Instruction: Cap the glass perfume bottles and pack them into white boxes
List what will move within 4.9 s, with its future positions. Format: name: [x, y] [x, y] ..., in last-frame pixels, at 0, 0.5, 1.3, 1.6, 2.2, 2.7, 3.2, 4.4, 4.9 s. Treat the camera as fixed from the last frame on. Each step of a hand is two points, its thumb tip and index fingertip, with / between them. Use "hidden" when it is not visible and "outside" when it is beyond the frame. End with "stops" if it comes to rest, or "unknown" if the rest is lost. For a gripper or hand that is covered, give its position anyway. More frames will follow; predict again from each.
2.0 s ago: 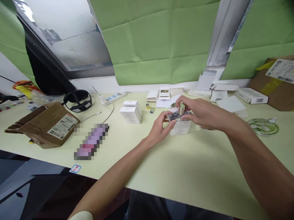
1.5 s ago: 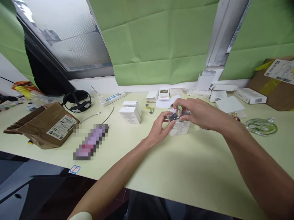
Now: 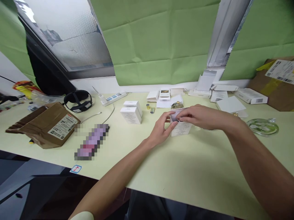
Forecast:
white printed perfume box: [181, 127] [181, 124] [181, 125] [181, 126] [181, 125] [180, 127] [179, 126] [182, 122] [176, 121]
white cardboard box liner: hidden [183, 116] [182, 117] [181, 119] [181, 117] [177, 120] hidden [182, 116] [175, 114]
left hand: [176, 123]/[175, 113] [175, 124]/[181, 119] [177, 126]/[180, 116] [178, 126]/[179, 113] [175, 122]/[178, 117] [179, 127]/[174, 116] [182, 132]/[177, 118] [181, 133]/[174, 111] [177, 127]/[169, 110]
right hand: [180, 119]/[179, 124] [194, 117]/[192, 120] [194, 121]/[189, 123] [194, 123]/[190, 124] [194, 118]/[197, 115] [182, 118]/[182, 121] [178, 123]/[184, 122] [187, 111]/[191, 93] [192, 108]/[189, 104]

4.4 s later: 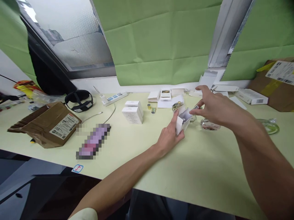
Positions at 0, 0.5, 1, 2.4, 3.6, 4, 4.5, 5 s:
white printed perfume box: [183, 122] [177, 121] [173, 126] [211, 99] [205, 107] stops
white cardboard box liner: [184, 116] [176, 114] [168, 113] [166, 135] [164, 114] stops
clear glass perfume bottle: hidden hidden hidden [174, 141] [186, 136] [186, 137] [187, 135] [187, 133]
left hand: [183, 133]/[176, 111] [179, 127]/[170, 110] [163, 116]/[165, 115] [162, 126]/[163, 127] [181, 128]/[187, 124] [188, 132]/[186, 130] [189, 131]/[184, 129] [183, 113]/[176, 116]
right hand: [189, 111]/[193, 93] [193, 108]/[191, 104] [174, 135]/[180, 117] [213, 101]/[224, 88] [184, 141]/[179, 127] [183, 141]/[180, 129] [182, 134]/[182, 133] [184, 134]/[181, 127]

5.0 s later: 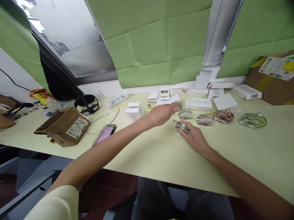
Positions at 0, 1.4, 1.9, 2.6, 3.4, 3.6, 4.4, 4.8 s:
clear glass perfume bottle: [183, 128] [183, 130] [182, 129] [180, 129] [179, 130] [177, 131] [180, 131] [180, 132]
small silver spray nozzle: hidden hidden hidden [179, 124] [190, 122] [194, 120] [192, 120] [183, 124]
left hand: [177, 111]/[172, 114] [172, 126]/[175, 125] [172, 125]/[174, 124] [180, 125]/[180, 122] [181, 134]/[183, 122] [183, 138]/[185, 124] [183, 136]/[177, 126] [181, 128]/[181, 119]
right hand: [180, 130]/[178, 123] [196, 120]/[190, 122] [185, 132]/[182, 122] [184, 128]/[179, 123] [191, 124]/[187, 121] [195, 121]/[191, 119] [193, 121]/[190, 118] [187, 127]/[181, 125]

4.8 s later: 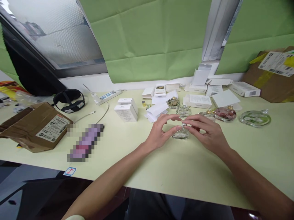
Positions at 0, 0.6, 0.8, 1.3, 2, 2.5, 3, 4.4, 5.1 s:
clear glass perfume bottle: [180, 134] [180, 134] [180, 134] [179, 132] [178, 132] [178, 132] [178, 130] [175, 126] [181, 132]
silver perfume cap: hidden hidden hidden hidden hidden hidden hidden [188, 126] [192, 118]
left hand: [181, 129]/[181, 118] [182, 131]/[180, 118] [182, 132]/[181, 120] [180, 133]/[181, 117] [181, 137]/[182, 122] [181, 137]/[185, 125] [177, 133]/[180, 123] [175, 131]/[174, 113] [182, 137]/[180, 117]
right hand: [188, 127]/[182, 124] [185, 134]/[186, 123] [185, 133]/[185, 123] [188, 129]/[185, 124] [183, 128]/[180, 126] [182, 128]/[181, 126] [182, 133]/[179, 122] [185, 128]/[182, 121] [194, 123]/[195, 114]

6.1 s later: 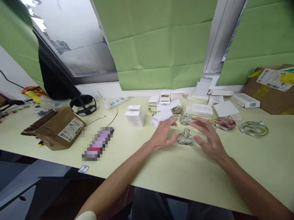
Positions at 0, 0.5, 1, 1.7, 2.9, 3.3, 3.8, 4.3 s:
white printed perfume box: [200, 110] [200, 110] [200, 110] [200, 110] [200, 110] [201, 109] [196, 95] [178, 103]
white cardboard box liner: [162, 117] [162, 118] [171, 99] [194, 97] [244, 63] [253, 58] [259, 52] [208, 73]
left hand: [177, 134]/[177, 118] [155, 116]/[159, 111] [167, 90]/[173, 89] [183, 95]/[186, 81] [185, 105]/[184, 105] [190, 112]/[192, 108] [190, 82]/[189, 88] [175, 88]/[170, 96]
right hand: [194, 134]/[189, 125] [215, 81]/[213, 78] [200, 91]/[197, 87] [197, 109]/[196, 87] [244, 73]/[251, 64] [250, 71]/[260, 61] [255, 64]/[261, 61] [214, 79]/[211, 75]

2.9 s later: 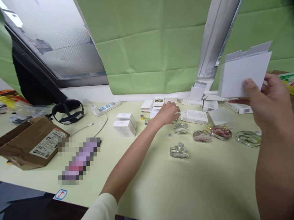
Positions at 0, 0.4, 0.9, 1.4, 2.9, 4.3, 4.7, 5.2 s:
white printed perfume box: [195, 116] [197, 117] [191, 104] [172, 116] [168, 139] [166, 134] stops
white cardboard box liner: [243, 72] [254, 67] [262, 62] [204, 84] [167, 109] [169, 118] [171, 120] [169, 121]
left hand: [179, 113]/[179, 113] [186, 119]/[187, 115] [185, 91]/[183, 96] [168, 99]/[162, 107] [158, 129]/[158, 127] [164, 134]/[158, 123] [164, 133]/[158, 123] [162, 132]/[160, 122]
right hand: [243, 83]/[250, 74] [250, 82]/[260, 71] [256, 75]/[262, 71] [211, 91]/[208, 85] [175, 114]/[174, 106] [172, 125]/[166, 113] [174, 128]/[166, 116] [172, 128]/[170, 120]

